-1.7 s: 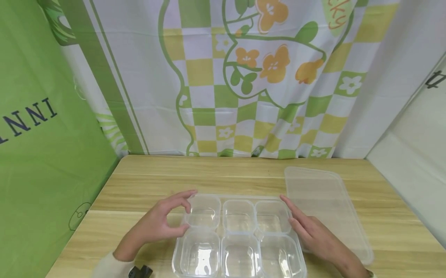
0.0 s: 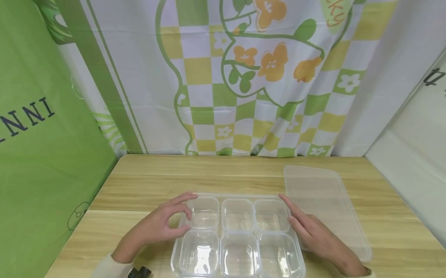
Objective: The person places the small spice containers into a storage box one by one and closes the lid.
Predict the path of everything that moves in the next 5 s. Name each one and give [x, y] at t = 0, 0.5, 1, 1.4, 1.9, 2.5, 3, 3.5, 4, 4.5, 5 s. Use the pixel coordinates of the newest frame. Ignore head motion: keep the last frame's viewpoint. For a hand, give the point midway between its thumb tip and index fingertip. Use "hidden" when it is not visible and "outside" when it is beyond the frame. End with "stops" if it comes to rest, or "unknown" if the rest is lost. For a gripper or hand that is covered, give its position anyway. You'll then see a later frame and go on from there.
large translucent plastic lid: [323, 208] [323, 208] [323, 208] [323, 208] [323, 208] [323, 208] [324, 208] [326, 205] [332, 191] [325, 176] [334, 176]
left hand: [192, 224] [196, 217] [195, 190] [199, 191] stops
right hand: [287, 204] [287, 204] [287, 203] [286, 203] [298, 216] [304, 249] [308, 249] [315, 242] [333, 214] [342, 198] [376, 187]

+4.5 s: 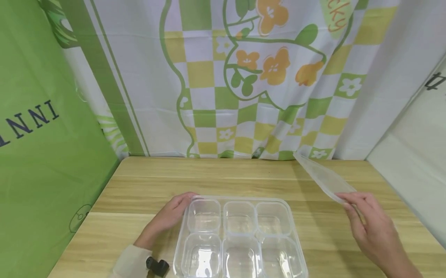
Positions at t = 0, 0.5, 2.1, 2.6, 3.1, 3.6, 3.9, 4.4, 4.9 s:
large translucent plastic lid: [326, 179] [336, 179] [295, 182] [260, 205] [245, 224] [243, 230] [244, 232] [242, 232] [241, 234]
left hand: [201, 195] [201, 196] [199, 189] [197, 174] [202, 179] [202, 186] [203, 189] [204, 191] [200, 191]
right hand: [343, 201] [378, 190] [362, 183] [325, 191] [308, 194] [294, 194] [294, 194] [290, 195] [286, 195]

